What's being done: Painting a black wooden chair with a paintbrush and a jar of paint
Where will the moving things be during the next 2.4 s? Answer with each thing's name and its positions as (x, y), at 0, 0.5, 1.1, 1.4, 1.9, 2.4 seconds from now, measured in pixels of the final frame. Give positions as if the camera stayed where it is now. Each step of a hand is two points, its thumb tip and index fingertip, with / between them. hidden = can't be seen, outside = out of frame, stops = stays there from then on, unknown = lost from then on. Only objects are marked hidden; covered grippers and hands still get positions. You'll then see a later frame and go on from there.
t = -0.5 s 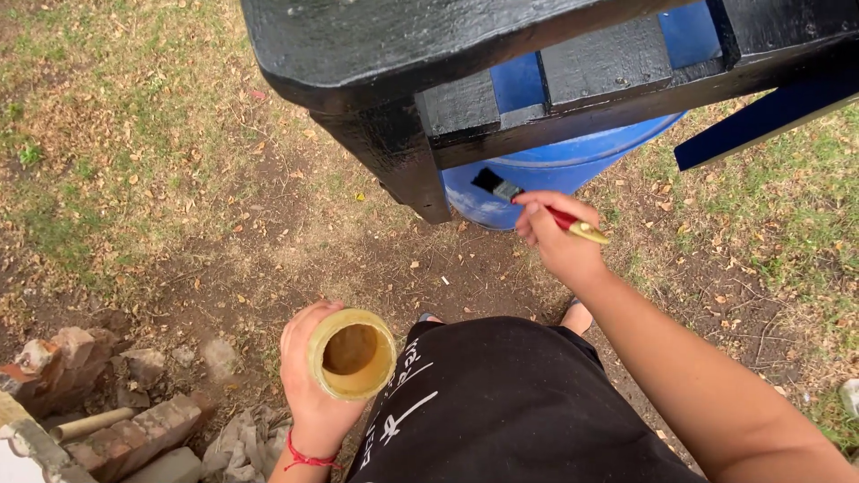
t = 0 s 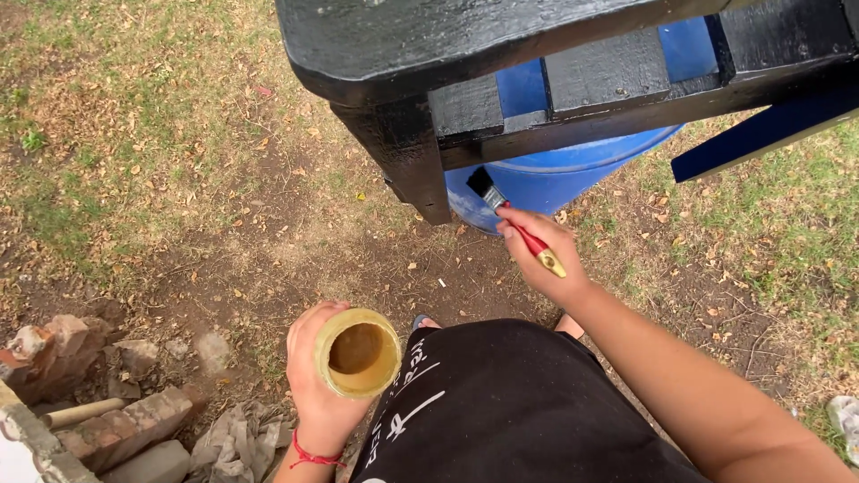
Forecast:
red-handled paintbrush: (517, 225) (530, 195) (518, 205) (653, 193) (537, 206) (638, 173)
yellowish open paint jar: (357, 353) (359, 354) (356, 355) (357, 349) (375, 340) (408, 334)
left hand: (384, 354)/(346, 312) (388, 349)/(347, 312) (395, 356)/(343, 312) (394, 354)/(348, 307) (415, 350)/(368, 297) (443, 339)/(403, 287)
right hand: (508, 228)/(500, 210) (518, 202)/(505, 189) (520, 214)/(506, 204) (644, 195)/(631, 191) (530, 218)/(521, 222) (637, 188)/(623, 194)

